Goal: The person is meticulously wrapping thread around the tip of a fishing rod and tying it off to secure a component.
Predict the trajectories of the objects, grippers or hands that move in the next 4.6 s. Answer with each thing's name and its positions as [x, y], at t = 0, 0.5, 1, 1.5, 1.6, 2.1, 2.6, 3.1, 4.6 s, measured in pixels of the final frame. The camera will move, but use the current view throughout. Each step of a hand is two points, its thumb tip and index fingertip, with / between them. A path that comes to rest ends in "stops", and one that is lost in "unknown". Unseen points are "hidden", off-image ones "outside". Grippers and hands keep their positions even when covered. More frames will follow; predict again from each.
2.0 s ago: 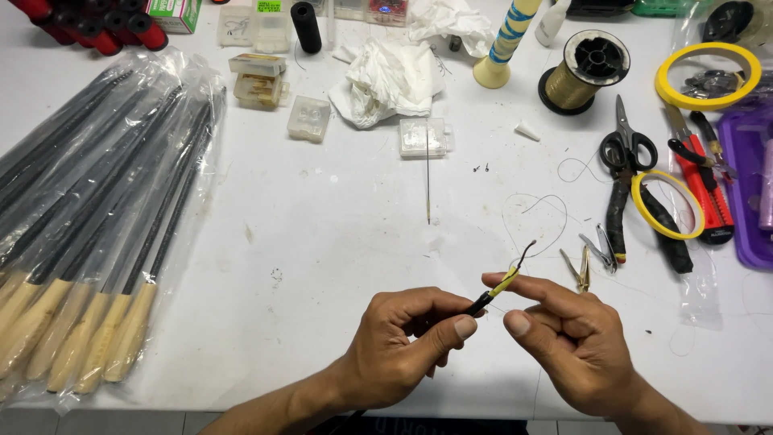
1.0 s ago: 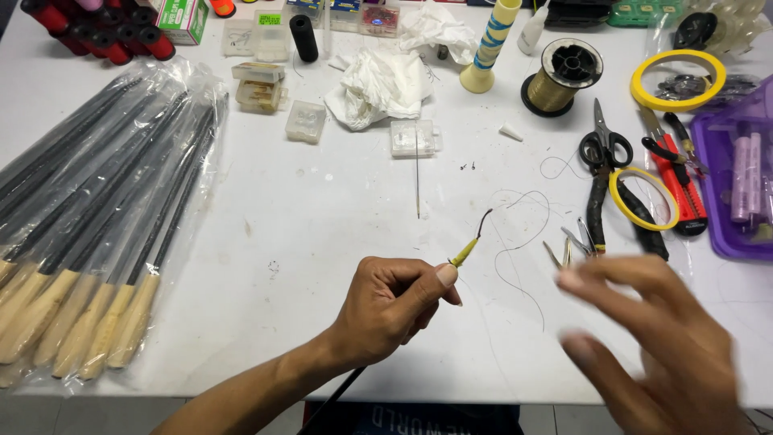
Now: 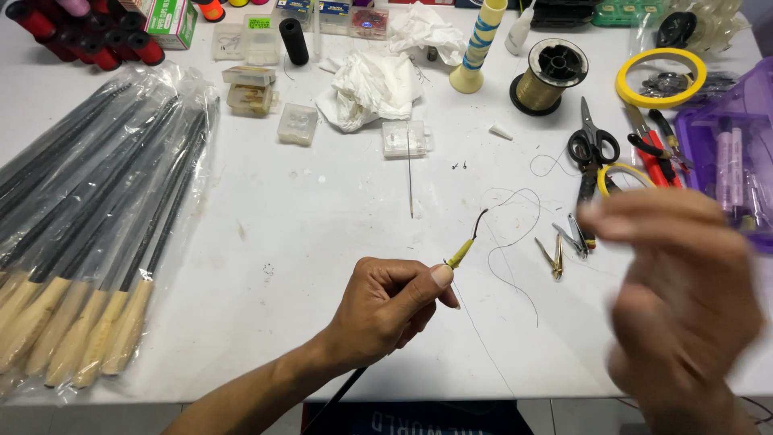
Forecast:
black fishing rod with yellow-taped tip: [449, 267] [452, 266] [437, 254] [433, 249] [432, 248] [429, 254] [428, 251] [429, 255] [435, 260]
thin wrapping thread: [479, 334] [480, 333] [473, 325] [474, 322] [471, 324] [469, 326] [471, 314] [469, 318] [471, 326]
left hand: [447, 272]/[449, 317] [449, 272]/[450, 314] [434, 263]/[438, 300] [430, 256]/[437, 292] [431, 255]/[437, 292] [428, 260]/[438, 295] [425, 259]/[435, 294] [423, 261]/[434, 295] [431, 265]/[440, 303]
right hand: [619, 292]/[618, 247] [501, 194]/[498, 208] [566, 276]/[564, 282] [745, 343]/[719, 317] [754, 369]/[733, 336] [659, 291]/[660, 273] [561, 246]/[560, 234] [556, 254]/[552, 258] [518, 218]/[513, 194]

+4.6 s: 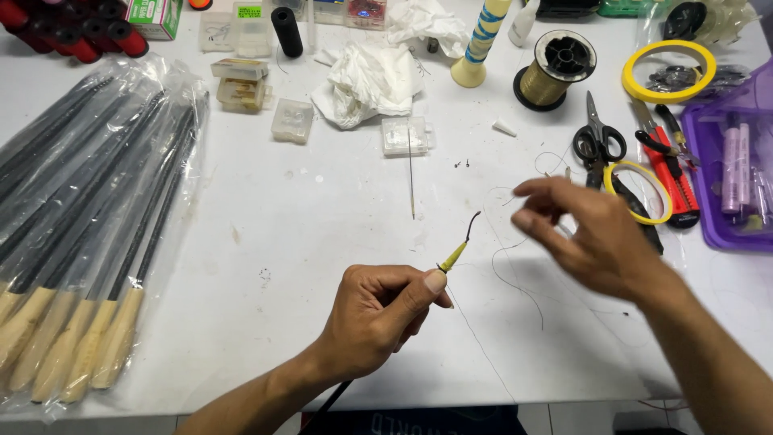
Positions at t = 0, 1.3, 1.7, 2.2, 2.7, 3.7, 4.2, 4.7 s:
black fishing rod with yellow-taped tip: [441, 269] [433, 271] [432, 270] [439, 276] [434, 279] [439, 281] [451, 286] [450, 286]
thin wrapping thread: [479, 341] [467, 304] [468, 304] [461, 331] [484, 305] [495, 308] [503, 312] [501, 311]
left hand: [438, 277]/[446, 315] [428, 274]/[437, 319] [427, 275]/[437, 317] [432, 279]/[442, 323] [430, 280]/[438, 327] [446, 310]/[414, 304] [445, 304]/[445, 320] [451, 313]/[433, 314]
right hand: [525, 222]/[519, 196] [505, 333]/[502, 330] [503, 339]/[502, 336] [482, 344]/[443, 262] [543, 333]/[527, 329] [548, 336]/[551, 330] stops

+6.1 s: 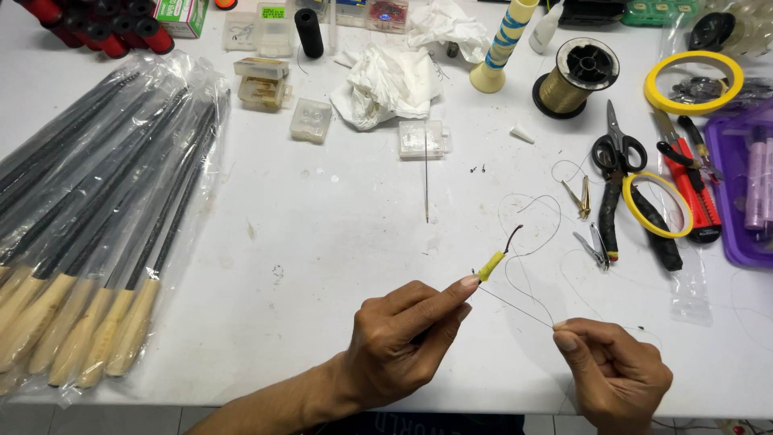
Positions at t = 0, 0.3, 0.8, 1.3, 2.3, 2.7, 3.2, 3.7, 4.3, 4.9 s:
thin wrapping thread: [516, 307] [495, 291] [497, 319] [501, 346] [474, 291] [490, 283] [499, 283] [508, 275] stops
left hand: [460, 305]/[468, 279] [455, 301]/[465, 277] [455, 299]/[466, 276] [451, 303]/[463, 280] [451, 305]/[464, 282] [458, 311]/[470, 286] [461, 313]/[474, 290] [466, 320]/[472, 289] [469, 325]/[455, 293] [456, 315]/[471, 312]
right hand: [561, 331]/[564, 326] [585, 342]/[557, 270] [528, 409]/[518, 381] [718, 379]/[765, 412] [532, 305]/[460, 289] [506, 280]/[494, 281] [525, 288]/[513, 280] [524, 310]/[526, 261] [523, 306]/[525, 257] [529, 308]/[527, 254]

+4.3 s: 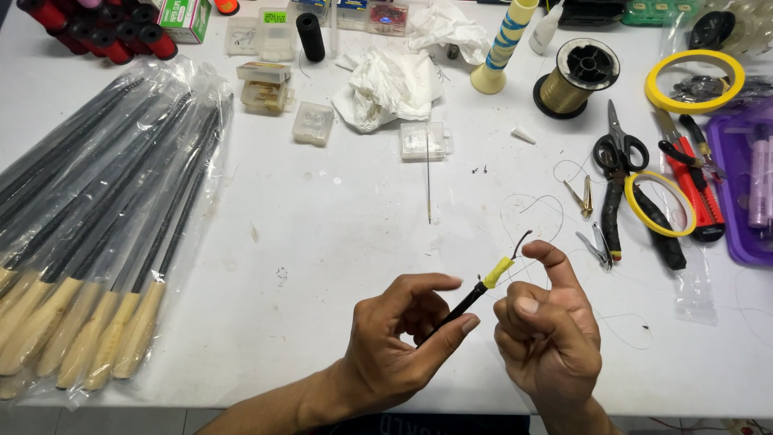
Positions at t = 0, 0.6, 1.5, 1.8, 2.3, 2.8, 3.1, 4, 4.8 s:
black fishing rod with yellow-taped tip: [478, 289] [479, 288] [477, 287] [479, 289] [479, 290] [480, 288] [478, 290] [484, 286] [467, 271]
thin wrapping thread: [508, 277] [511, 271] [511, 269] [511, 272] [511, 272] [511, 274] [510, 273] [509, 275] [537, 327]
left hand: [472, 321]/[457, 289] [459, 311]/[474, 309] [470, 319]/[456, 321] [469, 320]/[458, 324] [469, 319]/[458, 324] [462, 314]/[473, 311] [467, 321]/[458, 324] [469, 318]/[475, 283] [448, 302]/[460, 272]
right hand: [525, 303]/[527, 254] [532, 305]/[529, 251] [535, 313]/[534, 260] [534, 310]/[533, 257] [536, 312]/[536, 259] [537, 310]/[535, 256] [536, 309]/[535, 255] [533, 308]/[532, 255] [718, 433]/[682, 387]

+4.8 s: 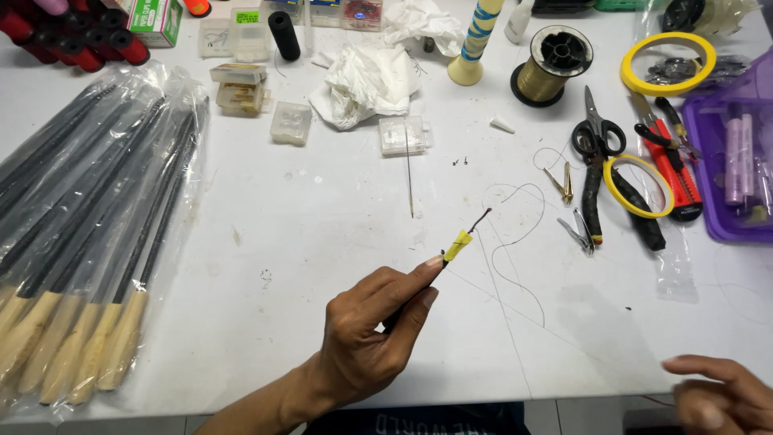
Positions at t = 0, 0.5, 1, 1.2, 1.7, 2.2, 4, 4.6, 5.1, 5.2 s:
thin wrapping thread: [525, 314] [514, 311] [502, 308] [483, 299] [488, 265] [546, 284] hidden hidden [543, 280] [512, 274]
left hand: [426, 293]/[435, 263] [426, 289]/[435, 259] [429, 293]/[439, 263] [430, 293]/[439, 263] [426, 292]/[436, 261] [426, 291]/[436, 260] [409, 276]/[425, 254] [408, 278]/[421, 255] [417, 286]/[426, 261] [419, 289]/[427, 262]

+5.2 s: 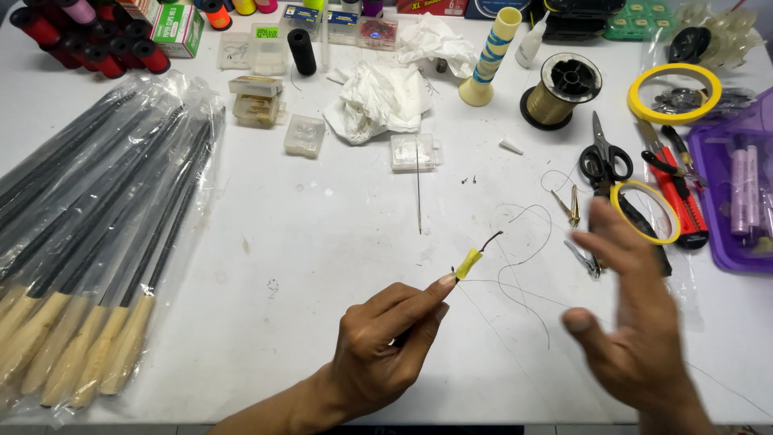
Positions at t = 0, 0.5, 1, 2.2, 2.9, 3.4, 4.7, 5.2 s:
thin wrapping thread: [531, 296] [468, 288] [472, 301] [485, 307] [494, 310] [495, 309] [499, 314] [502, 313]
left hand: [435, 306]/[447, 280] [436, 311]/[447, 281] [438, 314]/[446, 283] [438, 317]/[446, 285] [434, 317]/[448, 285] [432, 314]/[447, 281] [448, 323]/[442, 326] [447, 323]/[450, 328]
right hand: [582, 311]/[577, 236] [504, 305]/[480, 297] [503, 326]/[497, 313] [520, 328]/[519, 340] [536, 332]/[532, 338] [542, 334]/[541, 321] stops

